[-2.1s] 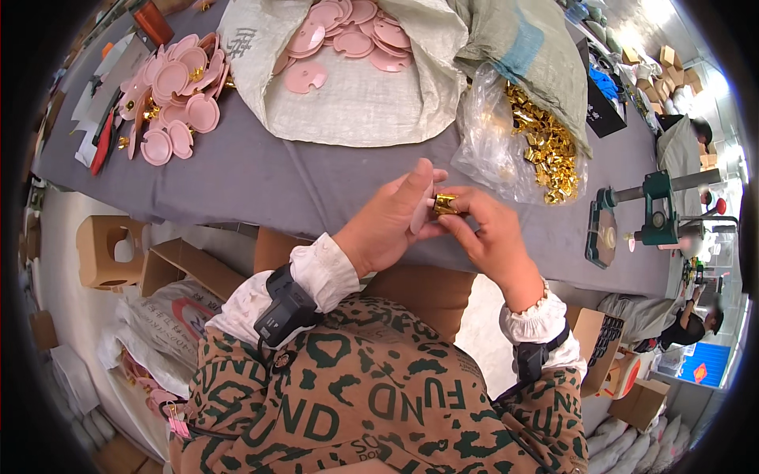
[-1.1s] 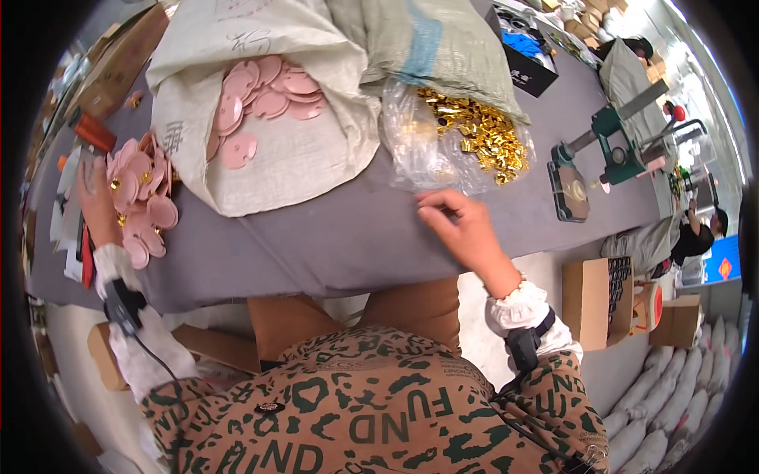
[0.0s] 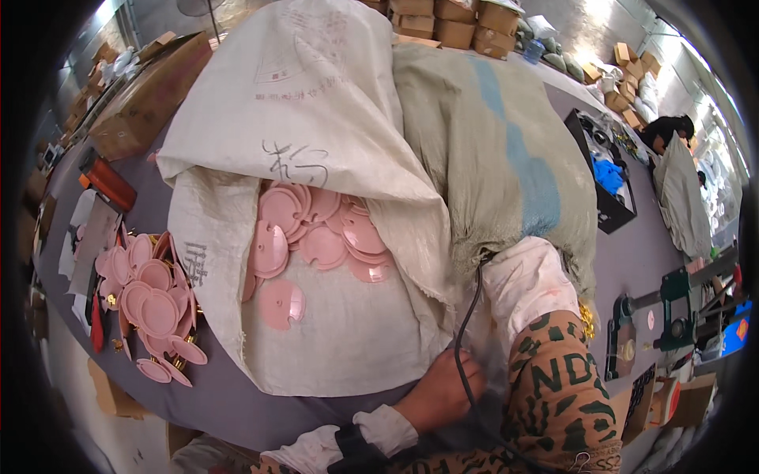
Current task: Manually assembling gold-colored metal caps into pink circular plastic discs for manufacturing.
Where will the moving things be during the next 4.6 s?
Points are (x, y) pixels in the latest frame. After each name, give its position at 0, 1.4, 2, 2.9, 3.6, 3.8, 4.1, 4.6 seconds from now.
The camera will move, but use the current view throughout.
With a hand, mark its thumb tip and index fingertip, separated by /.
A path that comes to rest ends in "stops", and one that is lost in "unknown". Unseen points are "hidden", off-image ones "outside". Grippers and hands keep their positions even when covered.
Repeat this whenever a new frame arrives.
pink plastic disc: hidden hidden hidden (301, 364) (392, 442) (393, 442) (382, 457) hidden
gold metal cap: hidden hidden hidden (547, 356) (411, 445) (405, 448) (389, 444) hidden
left hand: (470, 392)/(471, 387) (352, 248)/(325, 218) (372, 329)/(362, 282) (328, 382)/(293, 351) (365, 428)/(405, 413) (362, 429)/(405, 407) (392, 464)/(389, 423) (156, 303)/(115, 274)
right hand: (486, 223)/(489, 216) (532, 289)/(537, 270) (539, 367)/(553, 351) (543, 364)/(549, 353) (415, 451)/(416, 445) (413, 452)/(410, 451) (399, 453)/(398, 439) (352, 339)/(324, 326)

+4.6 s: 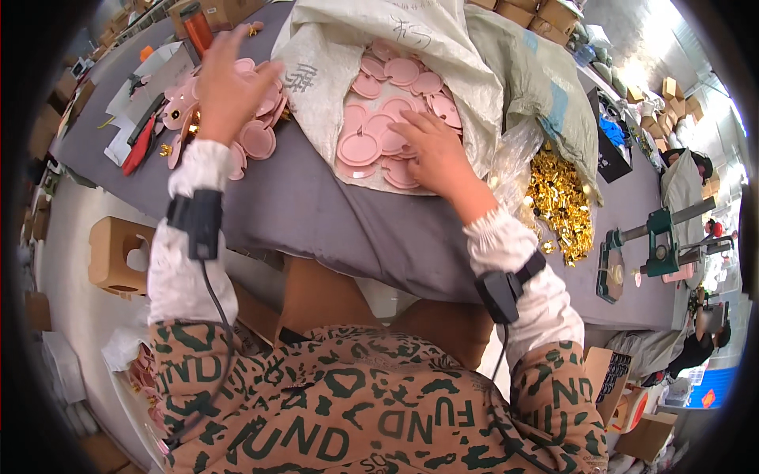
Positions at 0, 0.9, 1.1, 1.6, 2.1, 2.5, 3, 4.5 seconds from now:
stack of pink plastic discs: hidden (384, 154) (396, 161) (393, 243) (361, 228) (353, 225) (372, 213) (463, 267)
pair of pink plastic discs: hidden (472, 123) (500, 119) hidden hidden hidden hidden hidden
pink plastic disc: hidden hidden hidden hidden (432, 162) (357, 217) (377, 205) hidden
pink plastic disc: hidden hidden hidden (412, 169) (412, 169) (405, 169) (424, 158) hidden
left hand: (276, 69)/(251, 39) (402, 147)/(395, 132) (384, 137)/(392, 124) (386, 225)/(399, 200) (336, 207)/(361, 190) (331, 216)/(349, 189) (355, 201)/(368, 176) (480, 268)/(474, 239)
right hand: (415, 148)/(400, 128) (470, 130)/(467, 125) (494, 123)/(492, 112) (401, 224)/(407, 200) (417, 196)/(428, 150) (395, 191)/(400, 163) (443, 148)/(436, 151) (488, 279)/(494, 272)

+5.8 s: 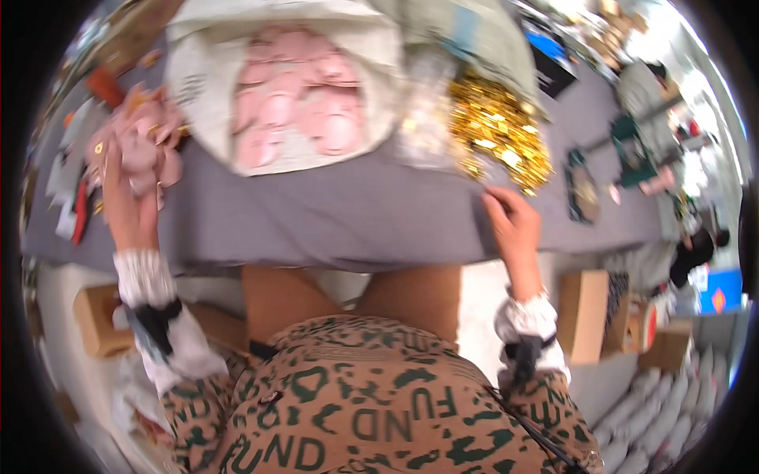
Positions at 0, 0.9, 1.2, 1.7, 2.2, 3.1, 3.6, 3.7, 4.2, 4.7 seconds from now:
stack of pink plastic discs: (134, 154) (383, 234) (377, 234) (259, 196) (110, 141) (388, 214) (399, 233) (393, 231) (385, 241) (386, 240)
gold metal cap: hidden (411, 216) (412, 221) (289, 187) hidden hidden hidden hidden hidden hidden
gold metal cap: hidden hidden hidden hidden hidden (421, 203) (415, 232) (413, 232) (406, 240) (409, 252)
left hand: (121, 147)/(131, 129) (373, 202)/(385, 189) (375, 207)/(385, 192) (272, 197)/(264, 172) (99, 129)/(108, 116) (378, 176)/(394, 167) (402, 210)/(404, 189) (394, 207)/(400, 189) (372, 194)/(399, 201) (366, 205)/(392, 202)
right hand: (487, 200)/(489, 191) (408, 230)/(414, 218) (411, 235)/(415, 228) (374, 233)/(369, 213) (482, 194)/(481, 186) (434, 199)/(426, 187) (414, 232)/(412, 213) (409, 239)/(410, 214) (407, 263)/(403, 232) (401, 267)/(406, 250)

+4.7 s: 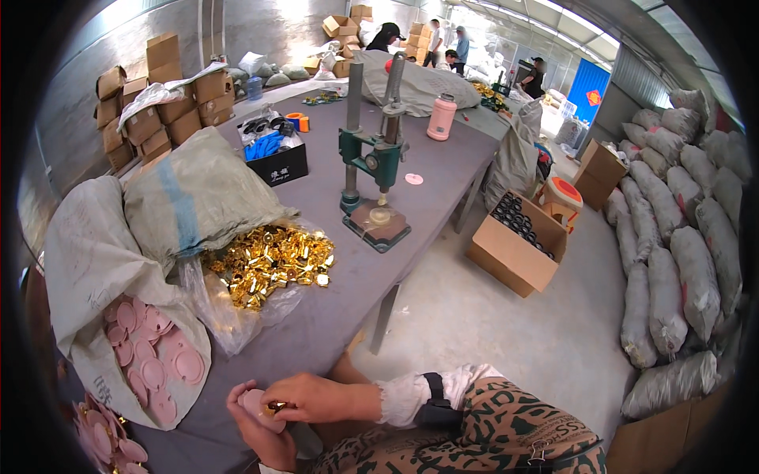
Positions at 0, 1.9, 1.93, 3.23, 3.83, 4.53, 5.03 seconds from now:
stack of pink plastic discs: (261, 410) hidden hidden (106, 422) (236, 401) (248, 412) (196, 412)
gold metal cap: hidden (313, 303) (313, 301) (296, 299) (249, 396) (259, 405) hidden
left hand: (228, 402)/(244, 385) (110, 436)/(97, 421) (108, 435)/(95, 420) (93, 431)/(94, 397) (215, 402)/(238, 385) (267, 415)/(239, 389) unknown
right hand: (282, 418)/(273, 407) (315, 308)/(305, 295) (315, 307)/(306, 294) (314, 318)/(301, 308) (262, 400)/(243, 391) (267, 411)/(252, 398) (268, 350)/(256, 323)

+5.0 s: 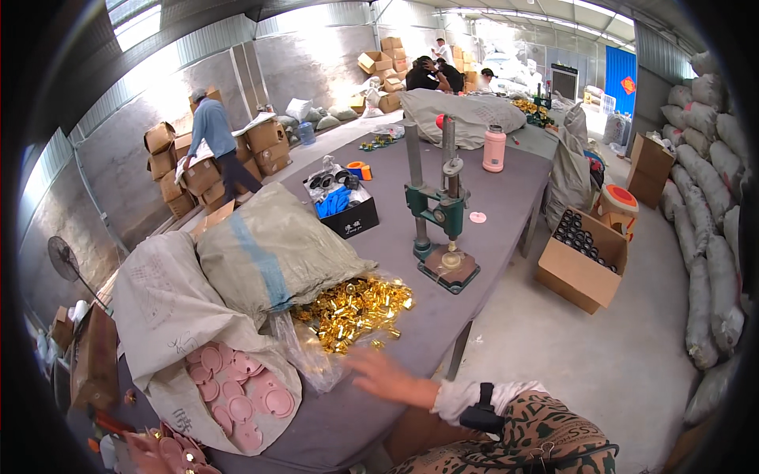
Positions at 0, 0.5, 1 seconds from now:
stack of pink plastic discs: (285, 438) (243, 434) (339, 421)
gold metal cap: (377, 344) (362, 377) (345, 414)
left hand: (153, 440)/(130, 434) (232, 434)/(227, 419) (306, 406)/(335, 393)
right hand: (355, 384)/(344, 362) (385, 363)/(376, 354) (345, 414)/(334, 407)

